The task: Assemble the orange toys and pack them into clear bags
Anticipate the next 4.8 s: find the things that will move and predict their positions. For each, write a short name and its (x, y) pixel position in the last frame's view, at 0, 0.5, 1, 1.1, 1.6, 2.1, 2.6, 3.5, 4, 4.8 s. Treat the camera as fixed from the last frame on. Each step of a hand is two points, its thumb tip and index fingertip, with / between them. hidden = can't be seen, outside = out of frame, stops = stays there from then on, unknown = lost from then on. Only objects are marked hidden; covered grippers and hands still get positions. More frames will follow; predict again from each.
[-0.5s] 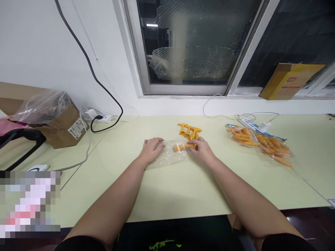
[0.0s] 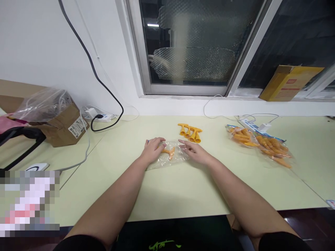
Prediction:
orange T-shaped toy horn: (167, 152) (166, 152) (166, 152) (167, 152) (167, 152) (168, 153) (168, 155) (168, 156) (170, 156) (172, 157)
orange T-shaped toy horn: (197, 135) (198, 135) (213, 145) (216, 144) (189, 145) (176, 146) (170, 149) (169, 150) (169, 150) (173, 152)
left hand: (164, 144)/(166, 142) (166, 147)/(165, 143) (165, 147)/(165, 144) (165, 146)/(165, 143) (163, 144)/(165, 144) (166, 146)/(168, 144) (170, 148)/(173, 147) (168, 148)/(171, 150) (167, 143)/(170, 143) (168, 146)/(170, 142)
right hand: (185, 149)/(180, 141) (199, 140)/(199, 140) (211, 145)/(213, 143) (213, 143)/(216, 139) (192, 141)/(195, 141) (185, 144)/(191, 149) (183, 157)/(175, 149) (179, 163)/(174, 153) (179, 160)/(176, 154) (200, 143)/(195, 136)

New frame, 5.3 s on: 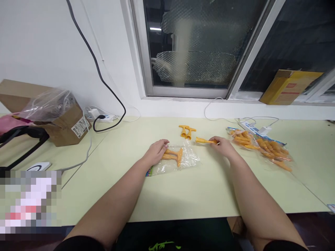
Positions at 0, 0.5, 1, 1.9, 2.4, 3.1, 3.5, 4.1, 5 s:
clear plastic bag with colorful header: (173, 158) (173, 158) (171, 156) (171, 159) (172, 160) (170, 167) (169, 165) (165, 157) (168, 158)
orange T-shaped toy horn: (172, 158) (172, 157) (172, 157) (171, 160) (172, 163) (169, 170) (167, 168) (165, 162) hidden
orange T-shaped toy horn: (207, 142) (196, 148) (182, 149) (179, 152) (179, 156) (173, 161) (171, 159) (165, 152) hidden
orange T-shaped toy horn: (189, 133) (189, 133) (189, 133) (189, 133) (189, 133) (189, 133) (189, 133) (189, 133) (205, 144)
left hand: (167, 145)/(170, 144) (166, 144)/(168, 147) (166, 145)/(169, 146) (168, 146)/(171, 148) (169, 147)/(171, 149) (170, 147)/(171, 150) (170, 148)/(171, 151) (162, 145)/(163, 148) (189, 182)/(195, 171)
right hand: (211, 145)/(209, 143) (202, 146)/(198, 145) (191, 147)/(194, 145) (186, 149)/(187, 148) (186, 152)/(185, 150) (179, 172)/(179, 167) (174, 170)/(177, 172) (191, 145)/(188, 136) (203, 144)/(206, 139)

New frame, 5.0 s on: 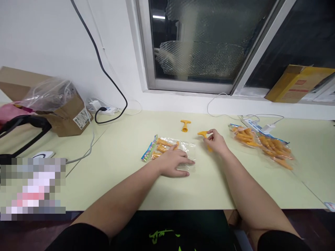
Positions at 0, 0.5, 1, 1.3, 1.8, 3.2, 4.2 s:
clear plastic bag with colorful header: (169, 152) (164, 146) (161, 144) (160, 145) (159, 142) (162, 142) (171, 143)
orange T-shaped toy horn: (206, 139) (200, 142) (198, 140) (199, 141) (195, 142) (179, 154) (181, 139)
left hand: (189, 176)/(195, 166) (177, 156)/(183, 150) (164, 152)/(172, 143) (164, 151)/(170, 143) (174, 149)/(171, 145) (175, 144)/(179, 143) (184, 149)/(188, 150)
right hand: (204, 140)/(207, 135) (204, 137)/(205, 136) (201, 143)/(200, 138) (202, 140)/(202, 139) (202, 139)/(201, 140) (179, 153)/(179, 150) (184, 151)/(178, 149)

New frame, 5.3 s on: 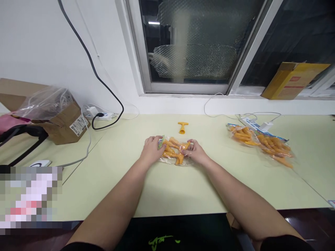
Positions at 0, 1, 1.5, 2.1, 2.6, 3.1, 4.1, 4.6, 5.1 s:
clear plastic bag with colorful header: (173, 151) (175, 152) (175, 152) (175, 154) (173, 154) (169, 152) (166, 151) stops
orange T-shaped toy horn: (183, 128) (183, 128) (183, 128) (183, 128) (183, 128) (183, 128) (207, 148) (206, 145) (186, 157)
left hand: (165, 144)/(163, 138) (169, 147)/(171, 140) (173, 155)/(172, 142) (176, 157)/(176, 145) (178, 159)/(178, 146) (175, 152)/(177, 143) (186, 164)/(189, 150) (170, 147)/(171, 145) (171, 144)/(170, 147)
right hand: (181, 151)/(187, 142) (185, 147)/(188, 147) (186, 145)/(188, 152) (186, 146)/(188, 144) (183, 151)/(185, 151) (193, 137)/(191, 134) (204, 146)/(202, 141) (209, 140)/(211, 142) (192, 163)/(189, 159)

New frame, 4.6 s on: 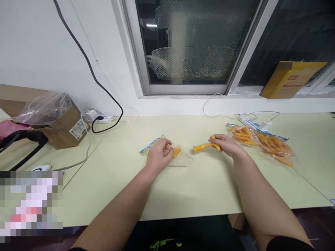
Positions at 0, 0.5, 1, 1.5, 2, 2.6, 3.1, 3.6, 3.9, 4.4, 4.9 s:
clear plastic bag with colorful header: (166, 152) (166, 153) (164, 151) (161, 151) (160, 156) (162, 157) (164, 158) (168, 171) (171, 179) (169, 182) (172, 157)
orange T-shaped toy horn: (206, 146) (186, 159) (181, 155) (181, 149) (173, 148) (174, 148) hidden hidden hidden (170, 165) (173, 148)
left hand: (170, 149)/(171, 147) (171, 146)/(169, 149) (172, 150)/(175, 148) (177, 152)/(181, 150) (180, 155)/(186, 156) (185, 160)/(192, 161) (177, 150)/(179, 146) (178, 156)/(175, 147) (174, 150)/(172, 152) (176, 149)/(174, 152) (156, 135)/(158, 137)
right hand: (208, 141)/(211, 143) (192, 164)/(189, 160) (185, 159)/(182, 150) (183, 148)/(183, 146) (179, 153)/(179, 153) (179, 156)/(182, 149) (179, 152)/(177, 151) (181, 152)/(182, 152) (185, 152)/(182, 153) (183, 155)/(181, 154) (191, 148)/(197, 132)

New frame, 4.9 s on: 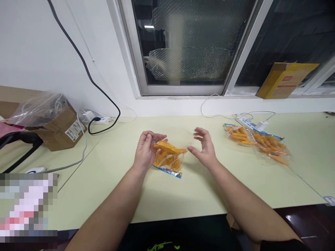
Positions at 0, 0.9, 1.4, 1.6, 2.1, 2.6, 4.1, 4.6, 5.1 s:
clear plastic bag with colorful header: (169, 158) (174, 153) (176, 153) (176, 154) (175, 155) (175, 157) (176, 156) (177, 160) (173, 173)
orange T-shaped toy horn: (169, 149) (173, 151) (174, 152) (173, 153) (173, 154) (172, 156) (174, 154) (177, 154) hidden
left hand: (152, 135)/(154, 137) (168, 146)/(167, 144) (167, 144)/(166, 143) (166, 144)/(166, 143) (166, 145)/(168, 143) (159, 140)/(169, 144) (160, 139)/(167, 143) (170, 150)/(172, 141) (175, 150)/(172, 152)
right hand: (188, 148)/(193, 133) (183, 150)/(180, 147) (186, 147)/(183, 147) (186, 149)/(184, 147) (183, 153)/(181, 147) (185, 151)/(181, 148) (191, 145)/(184, 147) (188, 145)/(182, 149) (185, 150)/(182, 156)

